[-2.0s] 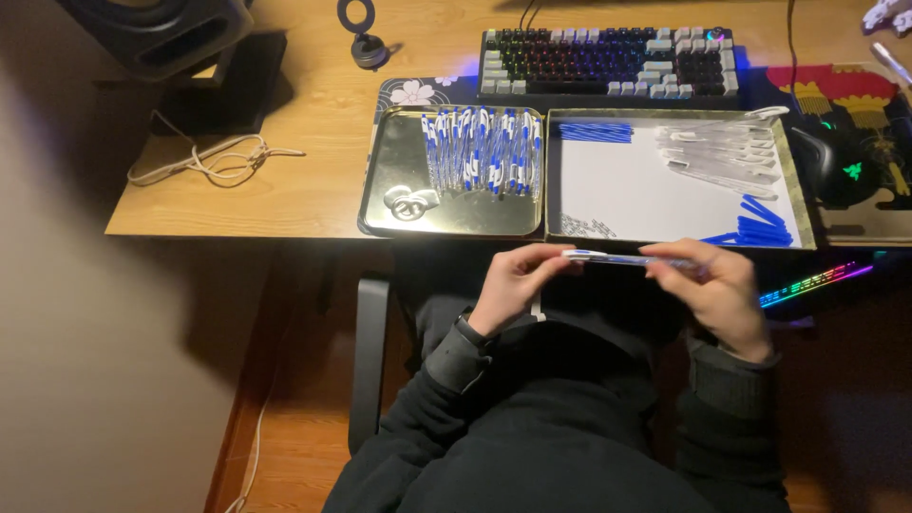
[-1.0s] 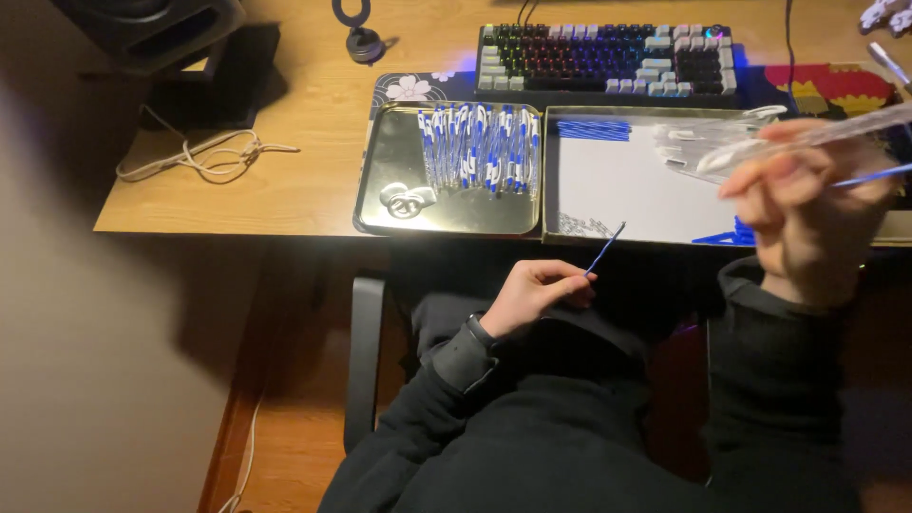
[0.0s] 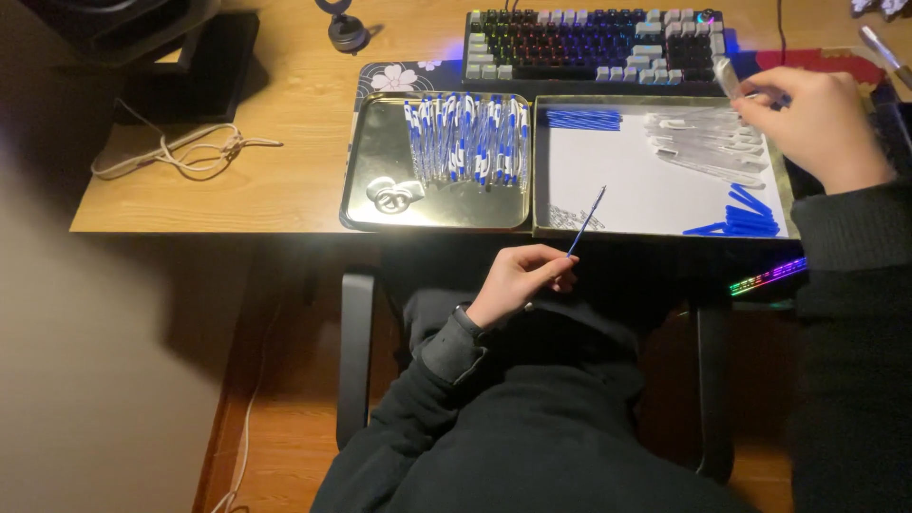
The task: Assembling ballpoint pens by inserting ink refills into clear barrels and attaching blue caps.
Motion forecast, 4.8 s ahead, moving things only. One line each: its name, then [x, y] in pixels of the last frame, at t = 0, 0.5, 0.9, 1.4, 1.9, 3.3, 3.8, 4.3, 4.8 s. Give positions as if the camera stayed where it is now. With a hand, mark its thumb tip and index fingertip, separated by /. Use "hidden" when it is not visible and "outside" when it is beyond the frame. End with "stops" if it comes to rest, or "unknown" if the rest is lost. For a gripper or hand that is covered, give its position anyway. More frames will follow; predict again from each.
thin blue ink refill: [586, 222] [593, 226] [602, 231] [606, 235] [597, 242] [563, 213] [576, 134] stops
thin blue rod: [830, 97] [766, 93] [725, 126] [726, 134] [673, 192] hidden hidden hidden hidden
left hand: [569, 262]/[576, 266] [572, 267]/[577, 273] [578, 273]/[584, 277] [583, 277]/[589, 276] [581, 276]/[590, 273] [563, 248]/[573, 247] [552, 242]/[570, 243] [553, 242]/[569, 248] [558, 248]/[575, 256]
right hand: [740, 107]/[744, 92] [743, 108]/[743, 106] [716, 144]/[721, 145] [691, 160]/[670, 145] [622, 215]/[613, 213] [567, 221]/[558, 220] [580, 149]/[578, 141] [591, 141]/[586, 138] [587, 122]/[577, 127]

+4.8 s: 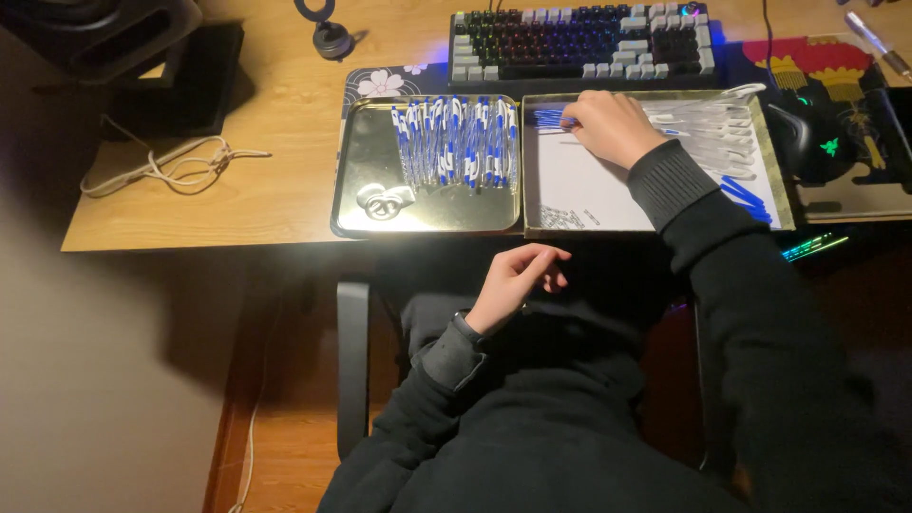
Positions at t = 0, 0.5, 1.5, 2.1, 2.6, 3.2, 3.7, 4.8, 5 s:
thin blue rod: hidden hidden [582, 172] [577, 192] [579, 170] [575, 186] [614, 176] [726, 211] [721, 211]
left hand: [552, 252]/[570, 259] [550, 249]/[568, 255] [548, 249]/[566, 255] [551, 249]/[568, 254] [543, 245]/[559, 250] [550, 249]/[568, 254] [442, 207]/[450, 190] [402, 171]/[399, 183] [396, 170]/[392, 179]
right hand: [578, 123]/[568, 128] [568, 125]/[569, 128] [581, 185]/[593, 194] [577, 210]/[577, 223] [577, 184]/[584, 210] [570, 198]/[582, 227] [600, 189]/[598, 220] [694, 202]/[657, 213] [688, 204]/[652, 215]

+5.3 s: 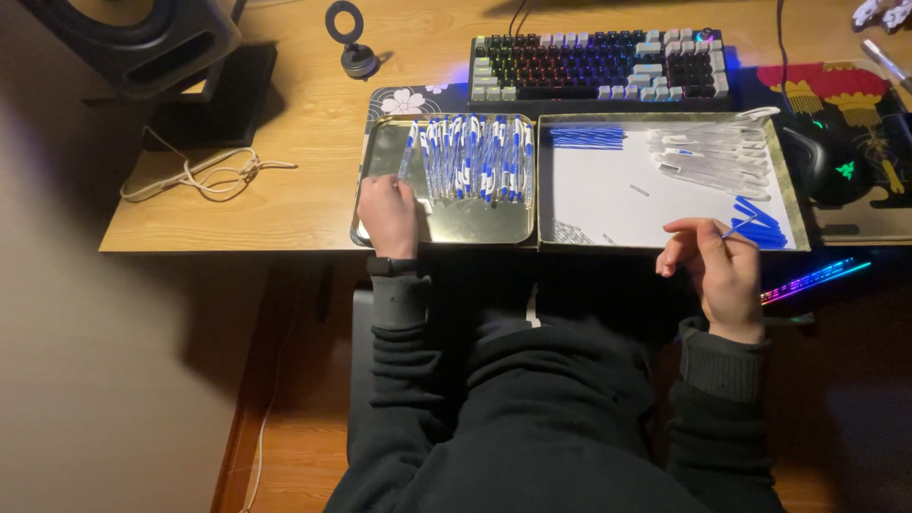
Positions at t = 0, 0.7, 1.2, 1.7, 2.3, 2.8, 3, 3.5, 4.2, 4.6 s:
thin blue rod: [735, 229] [692, 247] [609, 251] [644, 262] [615, 293] [631, 288] [641, 282] [640, 235] [757, 273] [832, 253]
clear pen barrel with white clip: [406, 158] [628, 263] [578, 267] [573, 263] [556, 258] [562, 264] [566, 273] [577, 267] [590, 291] [581, 279]
blue plastic pen cap: [410, 140] [665, 245] [591, 254] [586, 250] [543, 236] [545, 240] [552, 250] [584, 257] [678, 260] [717, 251]
left hand: [400, 184]/[400, 182] [573, 290]/[581, 274] [574, 278]/[580, 263] [566, 268]/[567, 253] [554, 255]/[553, 239] [561, 265]/[555, 242] [564, 273]/[562, 259] [575, 283]/[570, 267] [581, 302]/[588, 293] [577, 294]/[583, 282]
right hand: [701, 223]/[665, 233] [646, 242]/[638, 233] [587, 261]/[576, 246] [603, 248]/[582, 245] [574, 265]/[558, 253] [585, 266]/[566, 259] [595, 265]/[572, 260] [625, 248]/[600, 261] [700, 243]/[691, 248] [789, 237]/[788, 236]

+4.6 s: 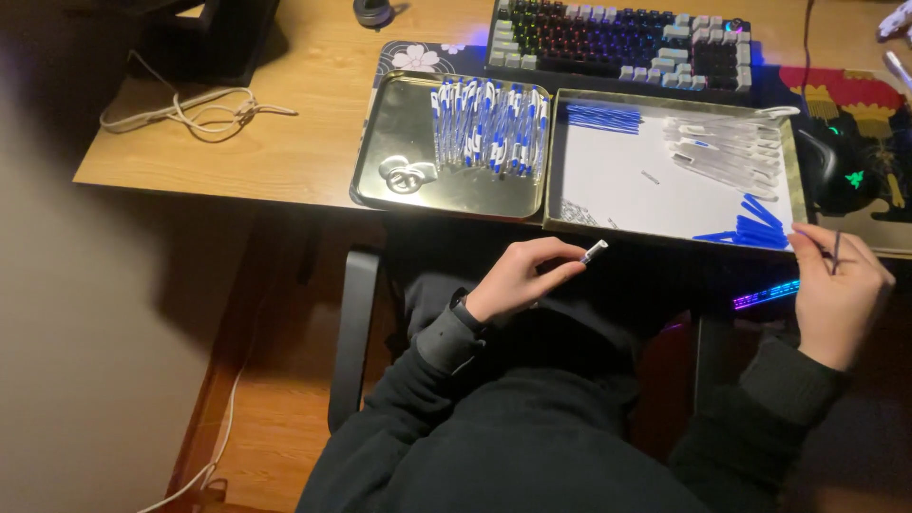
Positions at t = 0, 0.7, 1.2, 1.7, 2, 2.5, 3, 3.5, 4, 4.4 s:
thin blue rod: [835, 252] [821, 253] [810, 252] [850, 260] [790, 263] [694, 268] [700, 245] [699, 200] [908, 99] [809, 141]
clear pen barrel with white clip: [590, 254] [580, 248] [581, 251] [564, 252] [577, 260] [607, 250] [621, 243] [626, 200] [806, 89] [719, 131]
blue plastic pen cap: [728, 238] [780, 232] [759, 237] [766, 229] [766, 229] hidden hidden hidden hidden hidden
thin blue ink refill: hidden hidden hidden hidden hidden [604, 249] [610, 244] [599, 233] stops
left hand: [581, 270]/[588, 259] [576, 262]/[583, 252] [577, 264]/[583, 251] [566, 252]/[565, 201] [575, 252]/[583, 221] [567, 241]/[572, 231] [567, 239]/[579, 228] [578, 263]/[588, 244] [576, 259]/[588, 252] [579, 259]/[590, 252]
right hand: [795, 233]/[794, 232] [779, 237]/[779, 226] [767, 244]/[773, 241] [826, 222]/[802, 215] [660, 253]/[637, 236] [622, 265]/[620, 245] [632, 243]/[633, 233] [622, 196]/[622, 184] [785, 103]/[777, 83] [750, 136]/[733, 133]

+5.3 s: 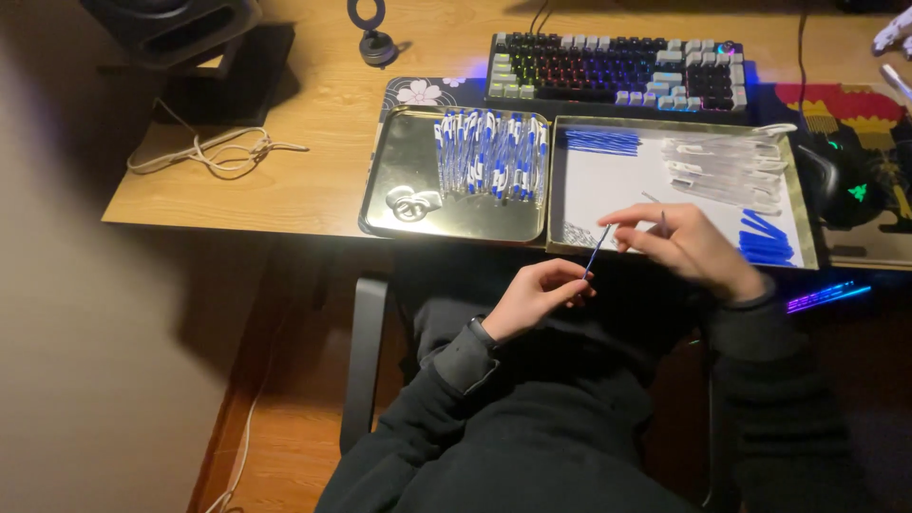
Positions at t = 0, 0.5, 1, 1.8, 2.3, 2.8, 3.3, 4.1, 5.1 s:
thin blue rod: [664, 224] [624, 190] [621, 177] [641, 176] [642, 176] [613, 203] [611, 198] [619, 191] [606, 206]
thin blue ink refill: [596, 249] [606, 281] [607, 281] [609, 286] [611, 287] [603, 276] [600, 270] [598, 265] [593, 253]
left hand: [584, 284]/[591, 279] [593, 307]/[599, 299] [591, 308]/[597, 299] [592, 309]/[598, 300] [591, 311]/[597, 302] [587, 303]/[593, 294] [585, 298]/[592, 289] [584, 295]/[590, 287] [581, 289]/[588, 278]
right hand: [619, 232]/[599, 225] [594, 211]/[591, 200] [617, 195]/[621, 188] [637, 189]/[640, 178] [636, 198]/[642, 197] [602, 224]/[602, 226] [600, 225]/[603, 222] [601, 211]/[602, 210] [592, 219]/[592, 224]

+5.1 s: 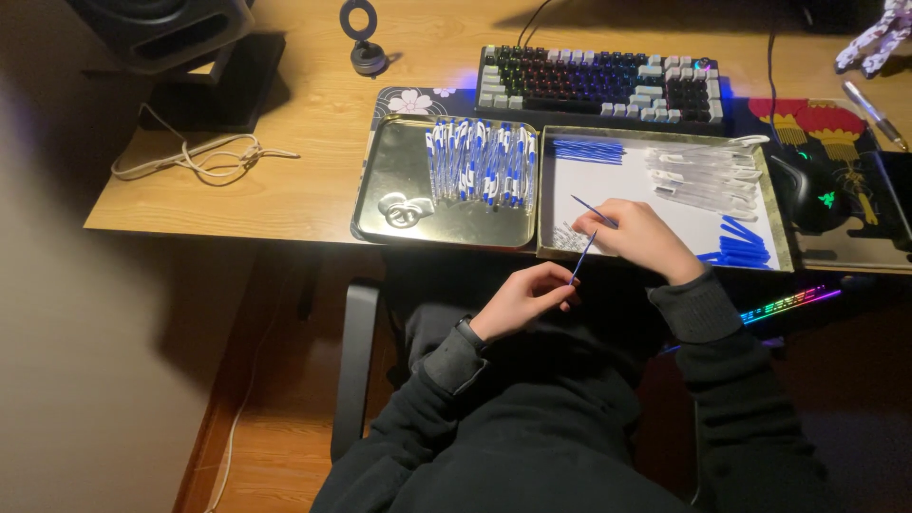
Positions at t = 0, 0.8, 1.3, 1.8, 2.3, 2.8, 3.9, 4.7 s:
thin blue rod: [594, 211] [634, 190] [666, 173] [584, 159] [567, 152] [566, 146] [677, 231] [698, 236]
thin blue ink refill: [583, 256] [555, 249] [618, 154] [588, 176] [572, 156] hidden hidden hidden
left hand: [572, 292]/[578, 281] [563, 271]/[571, 262] [566, 272]/[580, 270] [565, 273]/[578, 271] [563, 272]/[577, 270] [563, 273]/[577, 272] [450, 220]/[456, 204] [432, 206]/[428, 200]
right hand: [582, 224]/[581, 228] [555, 259]/[550, 248] [618, 183]/[613, 163] [598, 177]/[598, 175] [583, 159]/[585, 164] [580, 154]/[585, 156] [666, 220]/[629, 231] [687, 227]/[653, 239]

